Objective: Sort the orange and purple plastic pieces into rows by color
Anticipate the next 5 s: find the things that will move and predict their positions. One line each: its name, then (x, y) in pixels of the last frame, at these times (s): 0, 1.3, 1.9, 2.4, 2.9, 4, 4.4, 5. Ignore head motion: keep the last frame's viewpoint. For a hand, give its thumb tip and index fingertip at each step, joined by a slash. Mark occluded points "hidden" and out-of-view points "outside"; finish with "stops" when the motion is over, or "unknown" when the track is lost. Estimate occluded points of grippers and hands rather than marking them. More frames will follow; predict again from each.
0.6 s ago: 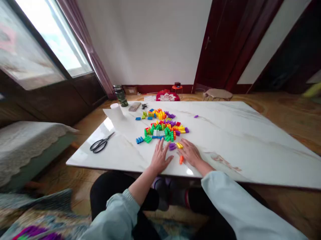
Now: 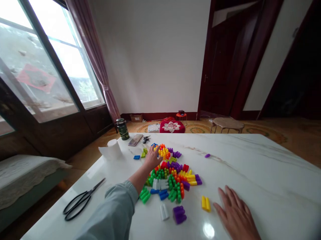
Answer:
pile of colorful plastic pieces: (168, 173) hidden (171, 176) (178, 177) (176, 178) (175, 177) (172, 178) (168, 179)
small purple plastic piece: (207, 155) (207, 155) (207, 155) (207, 155) (207, 155) (207, 155) (201, 156) (191, 156)
right hand: (216, 204)/(220, 189) (217, 204)/(220, 190) (217, 204)/(220, 190) (218, 204)/(220, 191) (217, 202)/(220, 189) (217, 174)/(216, 175) unknown

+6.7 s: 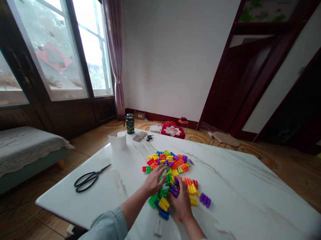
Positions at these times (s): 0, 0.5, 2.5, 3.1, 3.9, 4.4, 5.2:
left hand: (165, 180)/(169, 169) (171, 183)/(176, 178) (157, 186)/(153, 172) (157, 186)/(154, 172) (158, 184)/(155, 172) (157, 184)/(155, 172) (148, 175)/(147, 168)

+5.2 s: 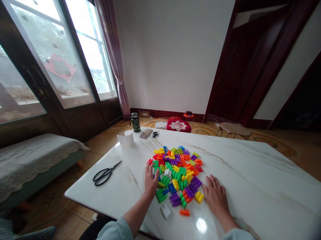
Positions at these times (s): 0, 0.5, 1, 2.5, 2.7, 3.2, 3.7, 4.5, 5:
pile of colorful plastic pieces: (176, 173) (176, 175) (177, 175) (178, 167) (177, 168) (178, 170) (177, 170) (178, 172) (179, 169)
left hand: (156, 168)/(155, 162) (156, 151)/(156, 148) (161, 152)/(162, 151) (184, 178)/(186, 167) (179, 179)/(185, 171) (179, 168)/(183, 161) (183, 192)/(187, 179) (167, 179)/(161, 168) (167, 178)/(162, 169)
right hand: (205, 185)/(206, 177) (206, 185)/(206, 178) (206, 185)/(207, 177) (205, 184)/(206, 177) (205, 184)/(206, 177) (205, 184)/(206, 177) (205, 184)/(206, 177) (205, 184)/(206, 177) (205, 165)/(208, 162)

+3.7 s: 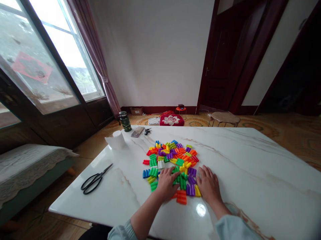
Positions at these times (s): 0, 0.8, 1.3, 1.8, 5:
left hand: (178, 186)/(181, 174) (161, 176)/(155, 166) stops
right hand: (199, 176)/(199, 169) (199, 176)/(200, 168) (198, 157)/(201, 154) (195, 157)/(196, 155) (195, 152)/(197, 149)

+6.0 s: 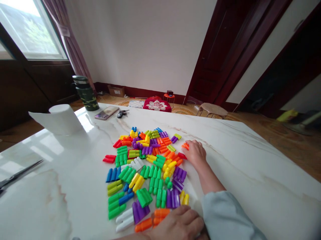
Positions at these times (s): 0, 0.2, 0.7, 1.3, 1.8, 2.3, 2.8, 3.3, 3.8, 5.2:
short orange plastic piece: (186, 146) (184, 142) (182, 143) (186, 140) (184, 138) (182, 139) stops
orange three-prong plastic piece: (166, 141) (166, 141) (166, 141) (166, 141) (166, 141) (166, 141) (166, 144) (193, 131) (199, 137) (189, 138)
left hand: outside/(200, 233) outside/(199, 233) outside/(200, 233) outside/(199, 233) (208, 238)/(200, 231) (207, 239)/(202, 228) (176, 177)/(175, 161) (171, 175)/(168, 160) stops
right hand: (185, 148)/(186, 142) (186, 145)/(183, 137) (183, 145)/(182, 141) (185, 142)/(187, 139) (181, 138)/(180, 132) (168, 147)/(165, 139) (166, 148)/(165, 139) (191, 134)/(192, 131) (201, 140)/(199, 134) (192, 141)/(191, 134)

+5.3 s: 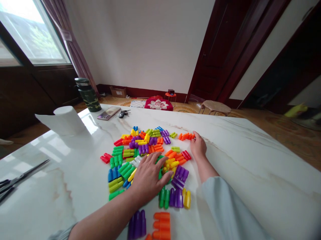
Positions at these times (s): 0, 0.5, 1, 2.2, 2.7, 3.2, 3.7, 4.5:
small orange plastic piece: (160, 140) (160, 140) (159, 139) (196, 140) (196, 139) (192, 137) stops
orange pronged plastic piece: (170, 153) (170, 153) (170, 153) (170, 153) (170, 153) (170, 153) (167, 154) (182, 142)
left hand: (171, 171)/(169, 159) (168, 167)/(165, 162) (165, 167)/(162, 164) (165, 167)/(164, 162) (165, 167)/(164, 162) (165, 167)/(163, 164) stops
right hand: (195, 140)/(194, 132) (165, 146)/(160, 143) (160, 147)/(155, 144) (196, 143)/(200, 137) (194, 141)/(195, 138) (191, 140)/(191, 136) (172, 154)/(162, 153) (187, 144)/(185, 141)

